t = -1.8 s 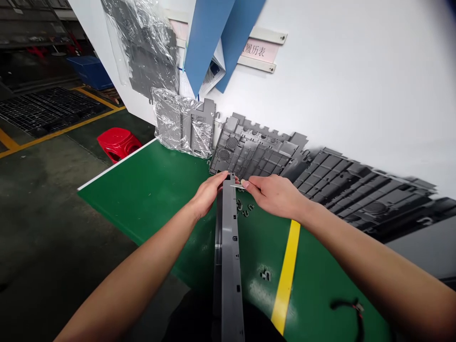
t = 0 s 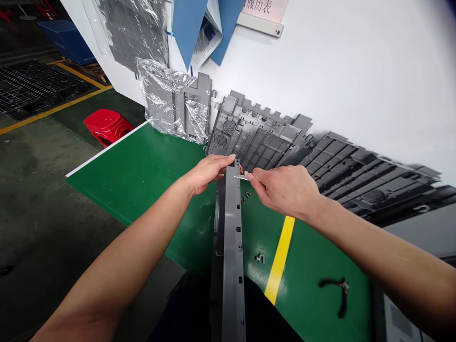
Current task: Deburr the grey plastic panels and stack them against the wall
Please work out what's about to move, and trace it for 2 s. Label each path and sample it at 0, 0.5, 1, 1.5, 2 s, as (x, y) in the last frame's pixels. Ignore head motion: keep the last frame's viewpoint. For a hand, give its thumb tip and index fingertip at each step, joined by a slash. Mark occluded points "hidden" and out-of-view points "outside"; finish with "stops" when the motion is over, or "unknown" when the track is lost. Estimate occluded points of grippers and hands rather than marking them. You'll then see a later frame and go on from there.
white utility knife: (245, 177) (242, 187) (245, 174) stops
right hand: (250, 178)/(263, 186) (246, 186)/(258, 195) (250, 173)/(260, 182) stops

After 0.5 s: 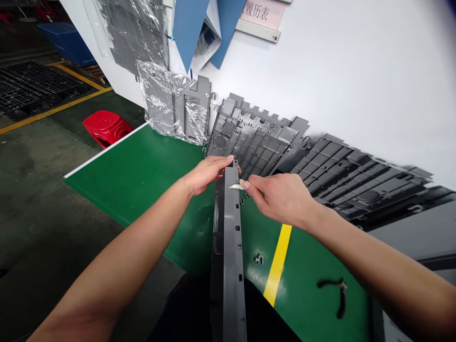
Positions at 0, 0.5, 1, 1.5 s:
white utility knife: (241, 186) (244, 174) stops
right hand: (245, 185)/(257, 194) (249, 173)/(258, 182) stops

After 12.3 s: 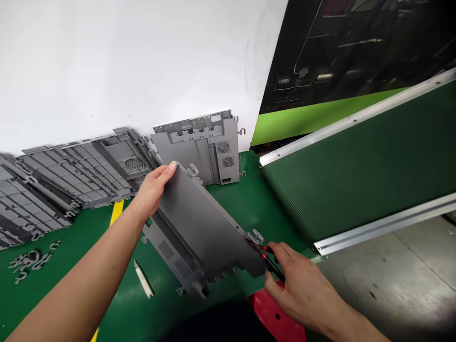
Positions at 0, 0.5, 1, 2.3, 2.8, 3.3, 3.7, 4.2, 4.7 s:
grey plastic panel with vents: (196, 231) (190, 231) (180, 234) (57, 339) outside outside outside stops
black and red cutting pliers: (271, 263) (265, 247) (259, 247) (100, 331) (102, 331) (102, 321) (91, 280) (91, 279) (91, 276)
left hand: (177, 166)/(181, 173) (147, 168)/(159, 179) (125, 167)/(133, 185) (83, 247)/(83, 253) (93, 245)/(92, 249) unknown
right hand: (269, 268)/(264, 254) (254, 253)/(259, 235) (246, 255)/(255, 242) (85, 332)/(105, 338) (89, 329)/outside (88, 318)/(103, 332) (75, 281)/(99, 286) (76, 277)/(99, 285) (74, 275)/(99, 283)

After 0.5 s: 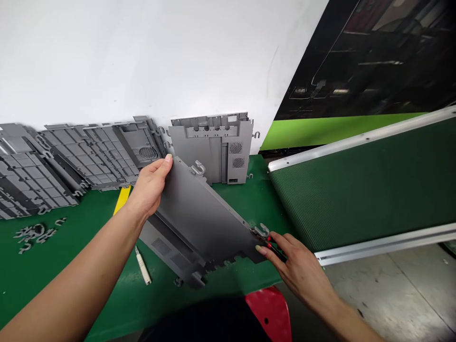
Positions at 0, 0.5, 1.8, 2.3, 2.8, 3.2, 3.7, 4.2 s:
grey plastic panel with vents: (196, 223) (187, 225) (53, 310) (48, 315) (38, 313) (45, 316) stops
black and red cutting pliers: (273, 247) (267, 246) (99, 307) (100, 308) (102, 298) (93, 257) (94, 256) (94, 253)
left hand: (173, 156)/(179, 167) (157, 151)/(158, 170) (89, 225)/(87, 231) (97, 225)/(95, 228) unknown
right hand: (263, 251)/(267, 235) (254, 252)/(263, 241) (85, 306)/(102, 314) (88, 304)/(101, 320) (89, 293)/(101, 308) (79, 256)/(100, 265) (80, 252)/(101, 263) (79, 250)/(100, 262)

